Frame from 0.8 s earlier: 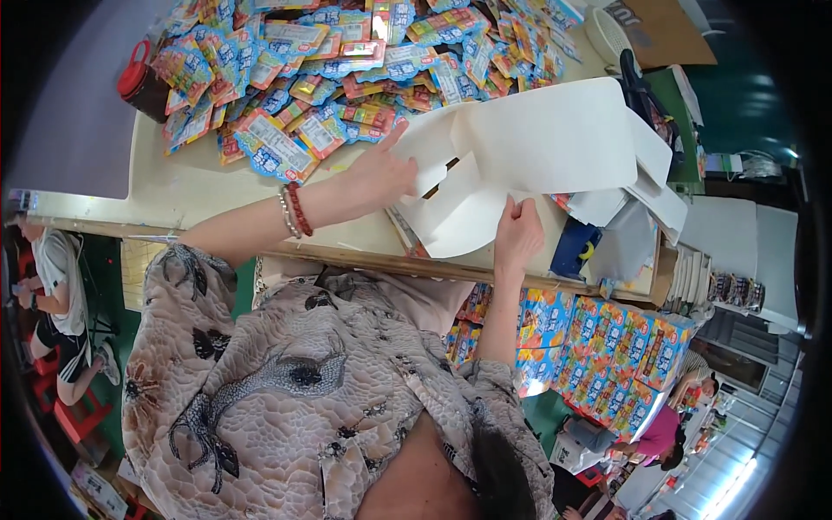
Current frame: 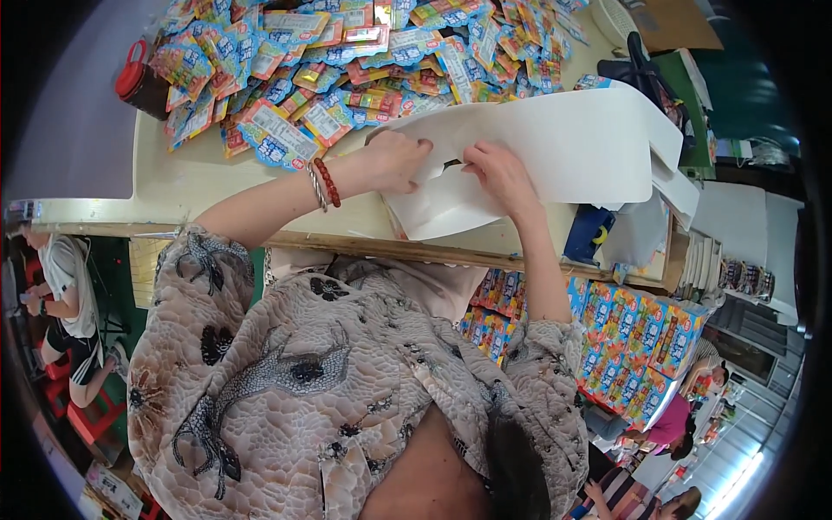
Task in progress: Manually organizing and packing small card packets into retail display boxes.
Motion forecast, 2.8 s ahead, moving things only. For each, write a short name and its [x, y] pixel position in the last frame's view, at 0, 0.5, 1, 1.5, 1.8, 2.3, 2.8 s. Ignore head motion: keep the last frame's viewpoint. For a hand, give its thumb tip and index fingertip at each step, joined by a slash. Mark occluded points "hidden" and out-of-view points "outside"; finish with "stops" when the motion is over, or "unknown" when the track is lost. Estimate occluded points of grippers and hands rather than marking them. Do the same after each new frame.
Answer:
white cardboard display box with lid: [487, 162] [489, 173] [486, 150] [489, 142] [484, 141] [476, 140] hidden
left hand: [415, 187]/[412, 150] [405, 185]/[409, 171] [417, 215]/[467, 181] [447, 216]/[473, 168] unknown
right hand: [469, 168]/[473, 162] [468, 166]/[471, 160] [473, 176]/[467, 166] [626, 230]/[635, 228] [628, 234]/[630, 232] stops

